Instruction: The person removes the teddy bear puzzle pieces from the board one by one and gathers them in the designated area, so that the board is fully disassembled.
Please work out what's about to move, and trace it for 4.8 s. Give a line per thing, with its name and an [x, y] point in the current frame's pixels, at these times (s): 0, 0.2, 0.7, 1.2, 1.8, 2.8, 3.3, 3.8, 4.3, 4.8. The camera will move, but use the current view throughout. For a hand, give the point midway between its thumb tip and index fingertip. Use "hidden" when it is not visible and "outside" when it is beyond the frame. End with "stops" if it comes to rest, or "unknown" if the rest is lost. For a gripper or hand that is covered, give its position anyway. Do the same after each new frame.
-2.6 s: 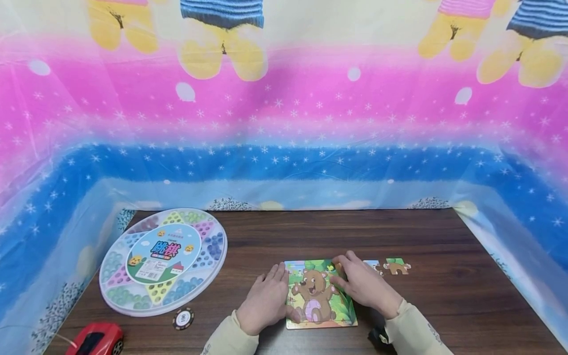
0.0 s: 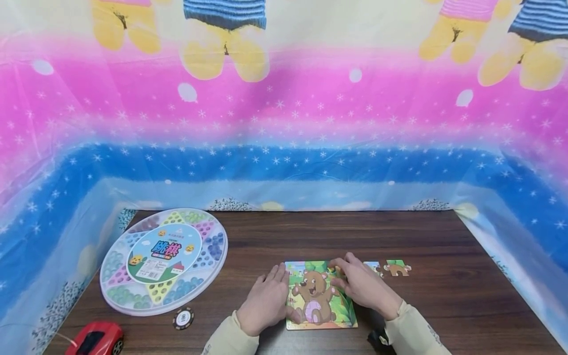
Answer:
green corner puzzle piece with yellow butterfly: [332, 270] [332, 270] [332, 270] [332, 270] [332, 270] [333, 270] [332, 268] [333, 267] [384, 248] [423, 259]
right hand: [322, 269] [322, 269] [323, 268] [323, 270] [325, 270] [323, 270] [323, 270] [321, 267] [371, 240] [409, 249]

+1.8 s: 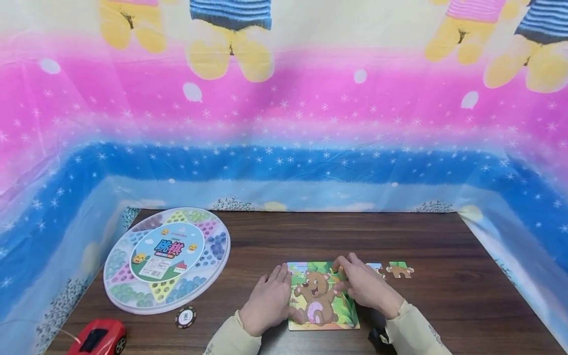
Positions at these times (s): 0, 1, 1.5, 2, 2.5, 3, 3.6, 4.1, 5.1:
green corner puzzle piece with yellow butterfly: [335, 270] [335, 271] [335, 270] [335, 269] [387, 249] [426, 261] [422, 269] stops
right hand: [327, 271] [325, 271] [325, 271] [323, 268] [373, 241] [412, 251] [410, 258] stops

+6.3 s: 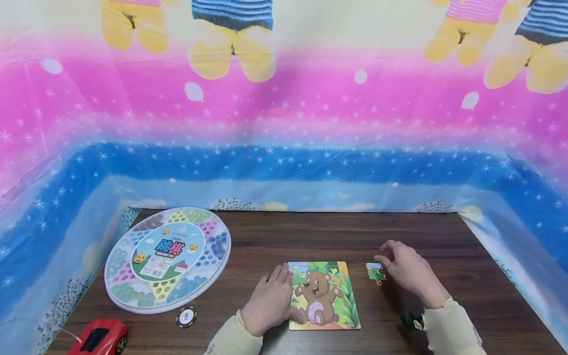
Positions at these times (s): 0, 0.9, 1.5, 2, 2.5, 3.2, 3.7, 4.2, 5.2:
edge puzzle piece with bear paw: [299, 291] [299, 291] [299, 291] [299, 291] [299, 291] [300, 290] [301, 290] [325, 281] [385, 295]
right hand: [367, 252] [331, 271] [316, 280] [304, 281] [299, 284] [299, 285] [299, 285] [322, 271] [376, 283]

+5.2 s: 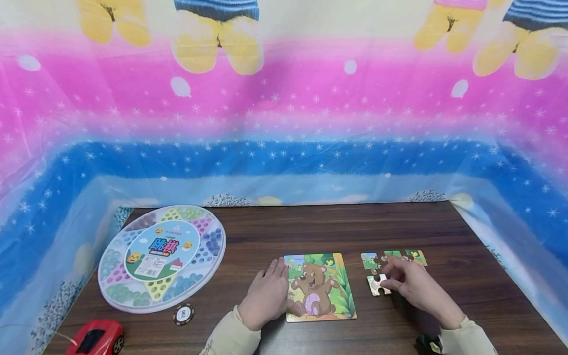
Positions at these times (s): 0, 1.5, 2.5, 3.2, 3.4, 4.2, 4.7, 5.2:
right hand: [370, 274] [369, 274] [369, 276] [339, 270] [325, 270] [311, 275] stops

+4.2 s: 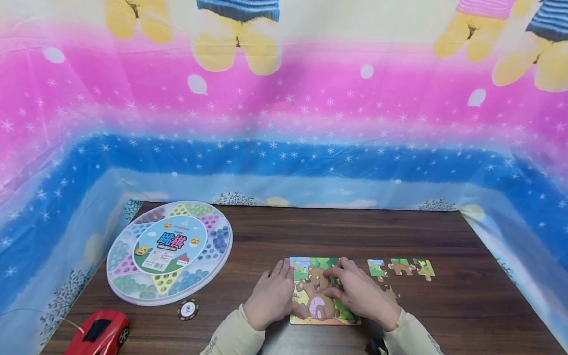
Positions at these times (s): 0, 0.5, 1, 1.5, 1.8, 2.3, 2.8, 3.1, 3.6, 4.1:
brown puzzle piece with bear face: [319, 286] [319, 286] [319, 286] [319, 286] [320, 284] [322, 282] [321, 282] [321, 283] [320, 283] [335, 279]
right hand: [317, 279] [318, 281] [318, 282] [319, 281] [319, 280] [320, 281] [320, 280] [319, 281] [317, 279] [332, 271]

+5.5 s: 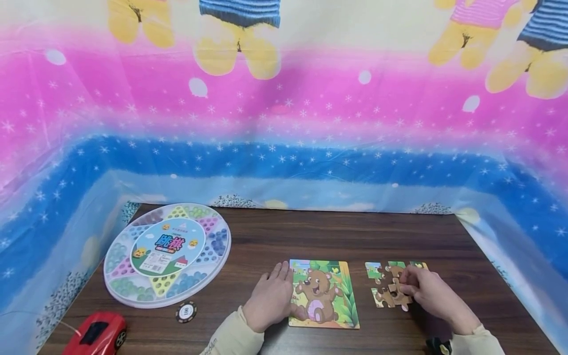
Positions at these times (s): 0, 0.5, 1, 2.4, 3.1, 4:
right hand: [389, 281] [388, 282] [388, 282] [352, 275] [339, 280] [334, 282]

